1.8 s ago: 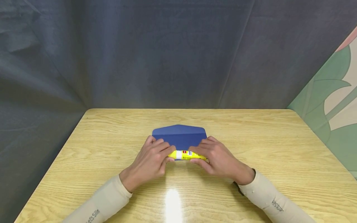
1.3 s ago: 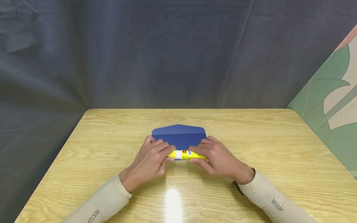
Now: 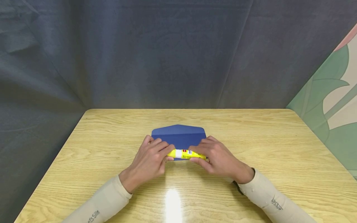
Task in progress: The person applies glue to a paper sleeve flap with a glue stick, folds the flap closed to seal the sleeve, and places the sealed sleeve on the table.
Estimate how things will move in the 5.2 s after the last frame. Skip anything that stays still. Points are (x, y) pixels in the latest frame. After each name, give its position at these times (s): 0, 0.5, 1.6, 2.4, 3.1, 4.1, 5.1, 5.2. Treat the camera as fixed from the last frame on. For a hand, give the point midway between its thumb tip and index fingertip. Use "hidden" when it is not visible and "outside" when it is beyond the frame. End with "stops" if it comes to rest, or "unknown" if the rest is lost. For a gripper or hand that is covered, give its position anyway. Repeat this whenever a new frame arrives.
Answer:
yellow glue cap: (171, 154) (172, 154) (171, 153) (170, 152) (169, 150) (166, 148) (143, 133) (141, 132)
left hand: (179, 153) (179, 153) (178, 153) (174, 149) (176, 151) (173, 151) (150, 135) (148, 134)

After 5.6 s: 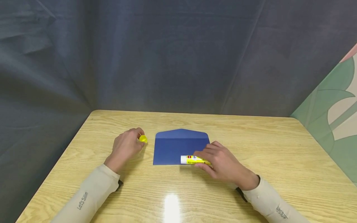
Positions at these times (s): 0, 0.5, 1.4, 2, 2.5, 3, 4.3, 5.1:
yellow glue stick: (196, 160) (196, 161) (195, 161) (193, 163) (190, 166) (188, 166) (186, 161) (186, 161)
yellow glue cap: (143, 139) (145, 147) stops
left hand: (148, 141) (149, 149) (155, 148) (189, 167) (191, 169) (190, 169) (185, 164) (185, 163)
right hand: (198, 161) (198, 162) (198, 161) (195, 164) (190, 169) (191, 170) (199, 163) (200, 162)

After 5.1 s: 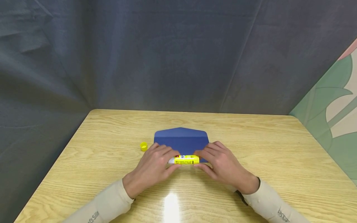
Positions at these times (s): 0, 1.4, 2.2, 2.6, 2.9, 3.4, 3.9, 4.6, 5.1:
right hand: (199, 161) (199, 161) (200, 162) (203, 163) (206, 164) (207, 163) (202, 157) (198, 158) (199, 159)

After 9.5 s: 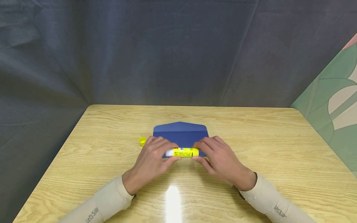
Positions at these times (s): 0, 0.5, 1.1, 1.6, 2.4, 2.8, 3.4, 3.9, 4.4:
yellow glue stick: (183, 152) (183, 153) (183, 153) (184, 153) (185, 156) (190, 150) (192, 148) stops
left hand: (184, 154) (184, 154) (184, 155) (185, 155) (187, 158) (175, 149) (174, 158) (174, 160) (173, 168)
right hand: (197, 153) (198, 154) (198, 155) (194, 156) (190, 157) (194, 152) (196, 150) stops

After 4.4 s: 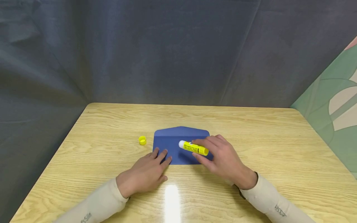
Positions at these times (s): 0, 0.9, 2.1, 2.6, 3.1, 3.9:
yellow glue stick: (194, 148) (170, 134) (159, 132) (159, 131) (162, 130) (172, 131)
right hand: (196, 149) (173, 136) (162, 132) (163, 133) (165, 133) (176, 134)

